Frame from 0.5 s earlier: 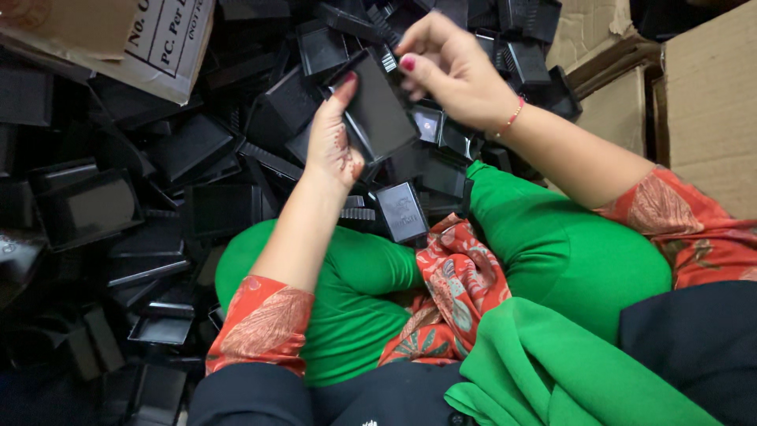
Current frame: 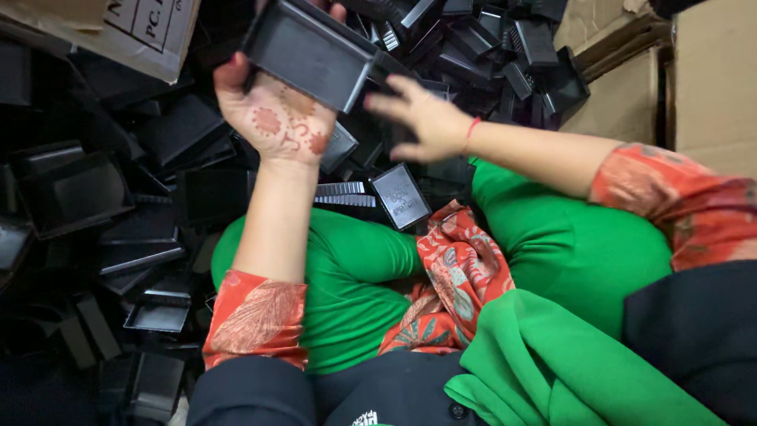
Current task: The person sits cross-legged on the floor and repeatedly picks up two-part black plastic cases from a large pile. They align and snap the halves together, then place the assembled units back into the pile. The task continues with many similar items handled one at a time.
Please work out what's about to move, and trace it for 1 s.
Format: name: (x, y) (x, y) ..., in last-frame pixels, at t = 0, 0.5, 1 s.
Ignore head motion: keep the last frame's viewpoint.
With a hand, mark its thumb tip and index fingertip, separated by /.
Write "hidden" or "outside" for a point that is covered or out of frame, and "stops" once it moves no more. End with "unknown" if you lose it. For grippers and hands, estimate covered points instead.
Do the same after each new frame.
black plastic case half: (310, 53) (403, 27) (388, 56)
left hand: (234, 61)/(275, 2) (356, 63)/(335, 27) (396, 101)/(359, 15)
right hand: (397, 155)/(375, 106) (429, 41)/(426, 1) (405, 100)/(400, 26)

